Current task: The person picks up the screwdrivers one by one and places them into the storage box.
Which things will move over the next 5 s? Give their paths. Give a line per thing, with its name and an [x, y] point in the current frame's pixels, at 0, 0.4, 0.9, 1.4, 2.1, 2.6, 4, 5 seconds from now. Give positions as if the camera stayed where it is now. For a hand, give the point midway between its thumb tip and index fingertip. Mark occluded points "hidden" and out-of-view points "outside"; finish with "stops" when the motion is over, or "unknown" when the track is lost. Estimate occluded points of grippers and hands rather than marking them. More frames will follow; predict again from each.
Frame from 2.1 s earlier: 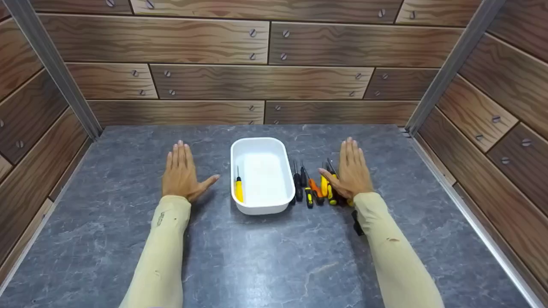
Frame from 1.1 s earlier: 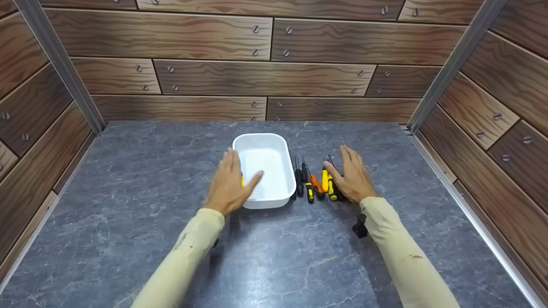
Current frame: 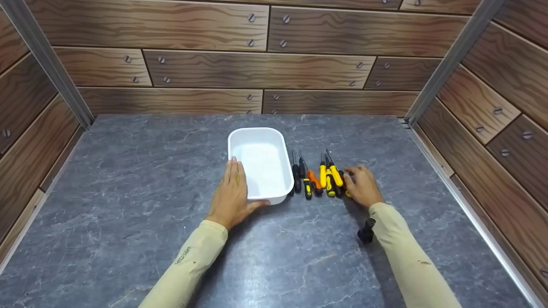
black screwdriver with yellow end cap: [344, 186] [344, 184] [344, 184] [345, 184] [347, 166] [329, 150] [248, 170] [245, 175]
right hand: [350, 175] [349, 179] [350, 183] [350, 184] [355, 173] [336, 155] [258, 179] [256, 185]

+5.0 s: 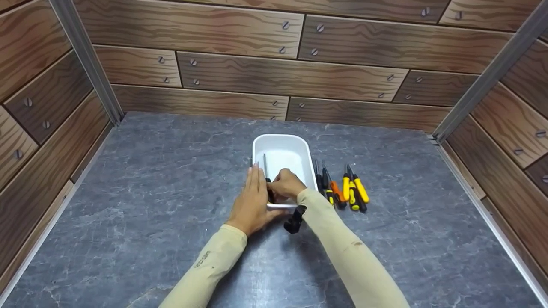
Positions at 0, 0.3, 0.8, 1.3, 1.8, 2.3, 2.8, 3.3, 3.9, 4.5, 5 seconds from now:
yellow screwdriver with black collar: [359, 184] [359, 184] [359, 184] [359, 184] [359, 184] [359, 184] [359, 184] [359, 184] [360, 185] [363, 174] [354, 160]
right hand: [278, 193] [278, 193] [277, 192] [286, 169] [335, 153] [361, 169] [368, 183] [365, 189] [366, 191] [368, 181] [357, 166]

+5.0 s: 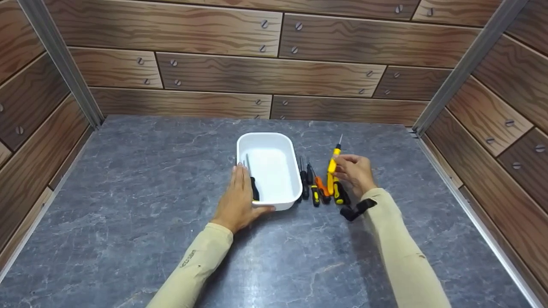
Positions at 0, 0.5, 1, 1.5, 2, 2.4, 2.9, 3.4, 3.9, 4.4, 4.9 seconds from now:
yellow screwdriver with black collar: [336, 155] [308, 148] [279, 159] [266, 171] [261, 180] stops
right hand: [340, 161] [313, 155] [286, 167] [274, 179] [270, 189] [270, 190] [270, 191] [270, 192] [270, 192] [270, 192] [272, 181]

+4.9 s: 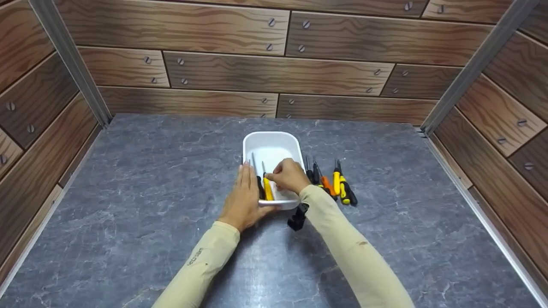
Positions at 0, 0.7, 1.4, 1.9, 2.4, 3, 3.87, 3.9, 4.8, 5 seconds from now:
small black screwdriver: [349, 190] [349, 190] [349, 190] [350, 191] [351, 192] [350, 191] [352, 177] [351, 176] [303, 159] [295, 160]
right hand: [278, 180] [319, 150] [353, 175] [356, 190] [356, 193] [356, 195] [356, 183] [355, 181] [311, 164] [302, 164]

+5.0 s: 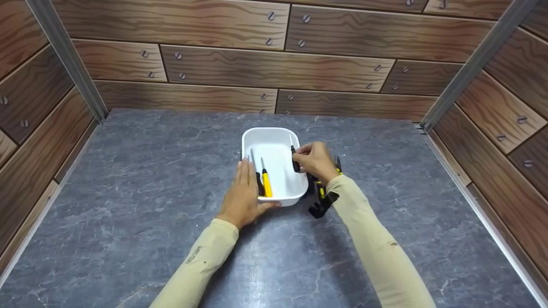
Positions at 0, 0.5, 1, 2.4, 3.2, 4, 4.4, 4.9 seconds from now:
small black screwdriver: [295, 156] [278, 168] [273, 178] stops
right hand: [302, 160] [286, 174] [282, 182] [283, 172] [354, 165] [352, 181] [350, 184] [348, 186]

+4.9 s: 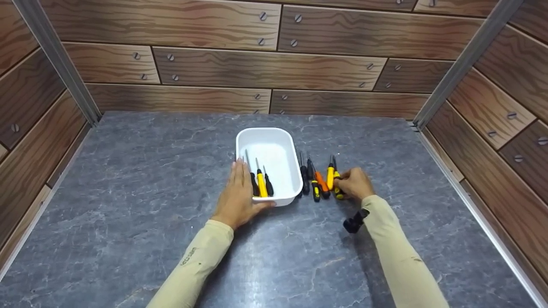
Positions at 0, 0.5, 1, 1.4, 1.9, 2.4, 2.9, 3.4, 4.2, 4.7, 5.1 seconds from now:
yellow and black patterned screwdriver: [337, 178] [339, 174] [331, 164] [313, 156] [291, 154] [277, 165] [274, 170] [272, 174] stops
right hand: [343, 184] [346, 179] [338, 167] [320, 160] [298, 160] [285, 171] [284, 177] [285, 181] [283, 184] [284, 172] [315, 153]

